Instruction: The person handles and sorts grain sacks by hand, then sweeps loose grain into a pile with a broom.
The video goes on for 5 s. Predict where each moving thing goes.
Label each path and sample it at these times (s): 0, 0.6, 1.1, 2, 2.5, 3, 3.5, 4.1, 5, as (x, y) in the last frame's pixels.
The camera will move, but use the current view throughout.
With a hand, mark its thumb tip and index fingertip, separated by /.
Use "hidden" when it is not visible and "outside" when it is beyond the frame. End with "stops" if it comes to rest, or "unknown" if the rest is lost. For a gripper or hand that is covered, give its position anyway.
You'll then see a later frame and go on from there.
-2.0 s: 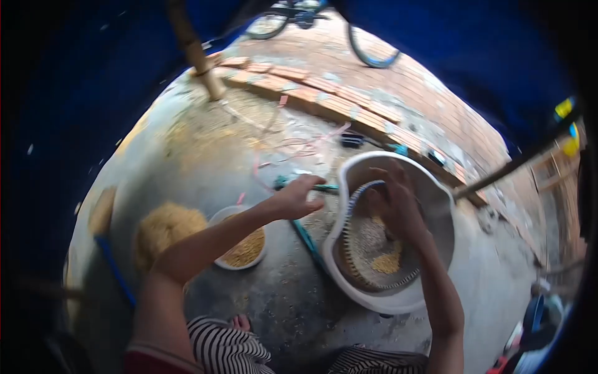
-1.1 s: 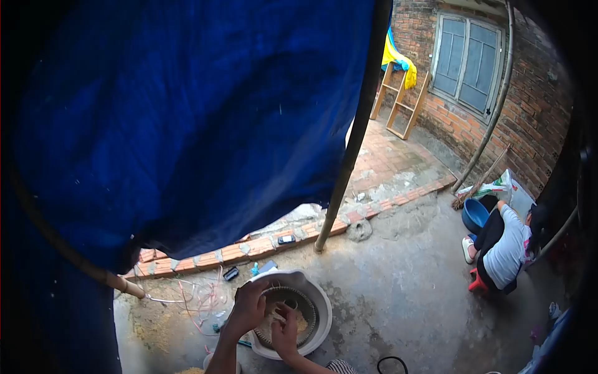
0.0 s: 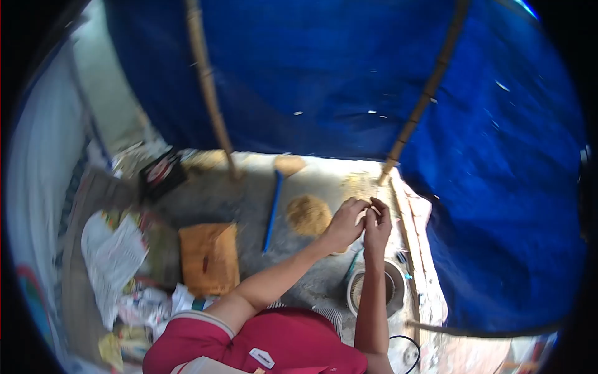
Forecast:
white printed woven sack: (114, 256) (114, 256) (114, 256) (115, 269) (112, 263) (118, 255) (132, 249) (135, 226) (170, 227)
left hand: (365, 217)/(369, 205) (299, 249)/(290, 234) (197, 269)/(184, 260) (122, 262)/(125, 264) (111, 246)/(110, 248) (108, 258)/(108, 252) (142, 280)/(135, 283) (146, 262)/(137, 260) (145, 264)/(144, 260)
right hand: (371, 211)/(373, 200) (296, 234)/(290, 225) (215, 256)/(209, 253) (117, 232)/(115, 232) (127, 208)/(127, 209) (118, 216)/(119, 222) (123, 221)/(121, 221) (147, 189)/(149, 189) (134, 181)/(132, 177)

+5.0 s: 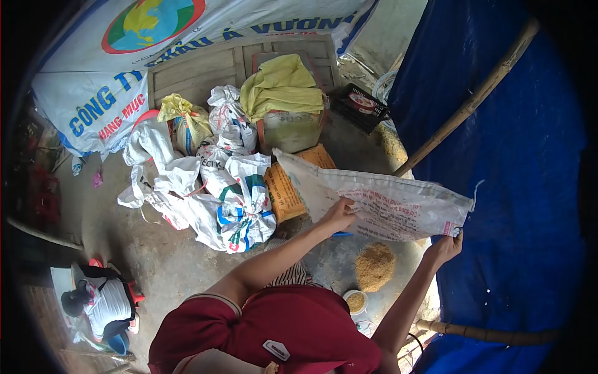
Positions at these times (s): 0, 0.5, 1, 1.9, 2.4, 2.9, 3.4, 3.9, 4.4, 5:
white printed woven sack: (378, 204) (392, 285) (394, 236) (452, 245) (459, 259) (436, 318) (442, 321) (450, 311) (417, 310) (431, 308)
left hand: (356, 218)/(353, 203) (382, 239)/(396, 200) (381, 193)/(378, 182) (470, 168)/(473, 158) (461, 120)/(483, 98) (405, 251)/(408, 246) (421, 227)/(426, 222) (401, 307)/(412, 288) (413, 246)/(411, 245) (423, 247)/(426, 244)
right hand: (451, 226)/(453, 219) (435, 240)/(435, 234) (442, 234)/(451, 228) (408, 231)/(437, 225) (435, 251)/(432, 253) (415, 260)/(418, 257) (449, 295)/(454, 290) (454, 261)/(453, 260) (411, 270)/(432, 259) (425, 274)/(423, 269)

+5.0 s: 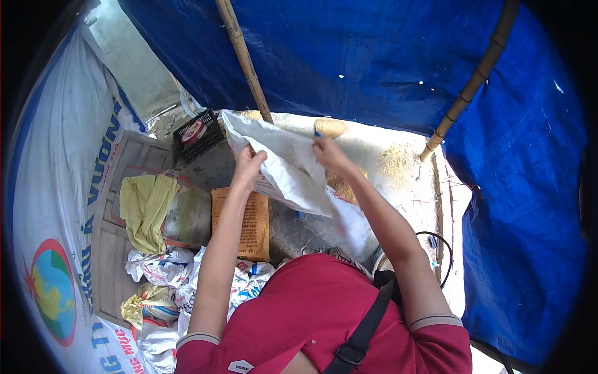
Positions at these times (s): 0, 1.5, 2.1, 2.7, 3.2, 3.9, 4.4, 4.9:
white printed woven sack: (294, 178) (256, 188) (280, 189) (285, 211) (303, 213) (350, 219) (343, 189) (330, 159)
left hand: (266, 152)/(266, 145) (173, 185)/(171, 176) (223, 172)/(218, 160) (240, 182)/(238, 165) (256, 181)/(253, 169) (292, 187)/(293, 169) (294, 151)/(306, 139) (309, 137)/(313, 125)
right hand: (312, 150)/(309, 151) (340, 142)/(335, 134) (272, 221)/(271, 208) (293, 231)/(295, 226) (342, 229)/(342, 221) (377, 243)/(380, 227) (374, 218)/(377, 207) (362, 208)/(363, 208)

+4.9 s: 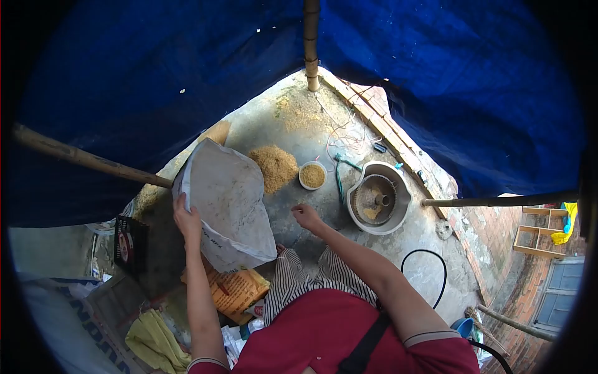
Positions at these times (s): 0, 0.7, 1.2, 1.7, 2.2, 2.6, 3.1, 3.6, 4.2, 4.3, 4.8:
white printed woven sack: (224, 206) (260, 193) (267, 200) (263, 209) (250, 214) (241, 216) (242, 218) (232, 218) (218, 235) (215, 237) (210, 237)
round white plastic tub: (313, 176) (313, 176) (313, 176) (313, 175) (306, 175) (275, 169) (243, 201) (257, 175) (206, 218) (200, 226) (194, 237)
left hand: (190, 207)/(183, 193) (249, 174)/(242, 163) (277, 168)/(274, 160) (263, 185)/(263, 173) (252, 188)/(254, 181) (232, 192)/(235, 185) (235, 197)/(234, 184) (225, 209)/(217, 195) (203, 229)/(191, 218) (197, 238)/(185, 228) (189, 253)/(178, 245)
right hand: (293, 210)/(293, 206) (321, 202)/(317, 200) (319, 183)/(319, 188) (312, 185)/(316, 185) (309, 184)/(308, 183) (289, 175)/(284, 170) (250, 201)/(248, 201) (255, 175)/(259, 160) (212, 225)/(204, 212) (208, 230)/(197, 221) (205, 238)/(198, 242)

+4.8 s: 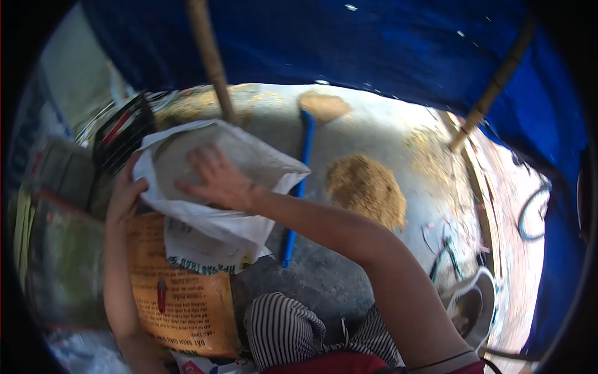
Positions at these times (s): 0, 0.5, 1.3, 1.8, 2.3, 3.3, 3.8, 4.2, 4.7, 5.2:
white printed woven sack: (215, 201) (224, 211) (239, 200) (241, 206) (233, 194) hidden hidden hidden (383, 114) (396, 115)
round white plastic tub: (185, 166) (224, 165) (430, 238) (413, 250) stops
pink plastic string: (425, 234) (425, 234) (425, 234) (425, 234) (425, 234) (425, 234) (425, 234) (425, 234) (458, 232) (444, 230)
left hand: (146, 184)/(145, 153) (163, 177)/(162, 146) (201, 166)/(199, 136) (208, 173)/(198, 143) (184, 127)/(174, 103) unknown
right hand: (203, 189)/(180, 182) (239, 196)/(229, 159) (420, 246)/(418, 251) (321, 189)/(336, 187) (294, 171)/(289, 168) unknown

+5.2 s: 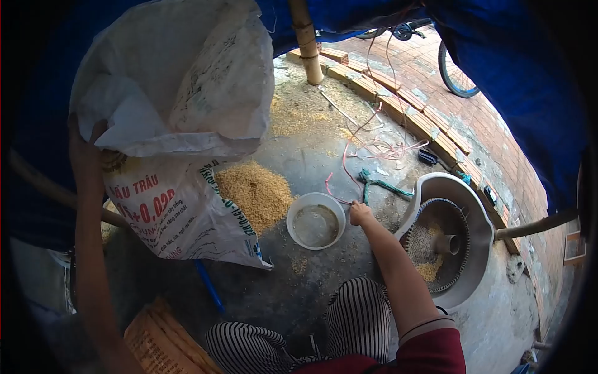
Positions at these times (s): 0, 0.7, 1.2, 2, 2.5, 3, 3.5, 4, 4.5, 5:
white printed woven sack: (173, 145) (171, 150) (187, 164) (185, 149) (190, 138) stops
small red snips: outside outside outside outside outside outside (140, 328) (317, 180) (309, 179) (316, 165)
pink plastic string: (344, 173) (350, 177) (348, 176) hidden hidden hidden (307, 170) (307, 170) (310, 167) (304, 161)
left hand: (99, 120)/(77, 113) (96, 126)/(73, 116) (91, 130)/(77, 118) (102, 214)/(80, 198) (117, 288)/(101, 280) (161, 367)/(160, 370) (138, 314)/(134, 306) (256, 208)/(254, 200) (275, 199)/(275, 196) (277, 200)/(275, 191)
right hand: (354, 217)/(352, 212) (353, 228)/(354, 219) (352, 214)/(352, 210) (229, 214)/(226, 180) (214, 210)/(214, 186) (195, 276)/(191, 270) (199, 285)/(192, 267) (320, 187)/(312, 187) (308, 185)/(310, 184) (319, 157)/(315, 156)

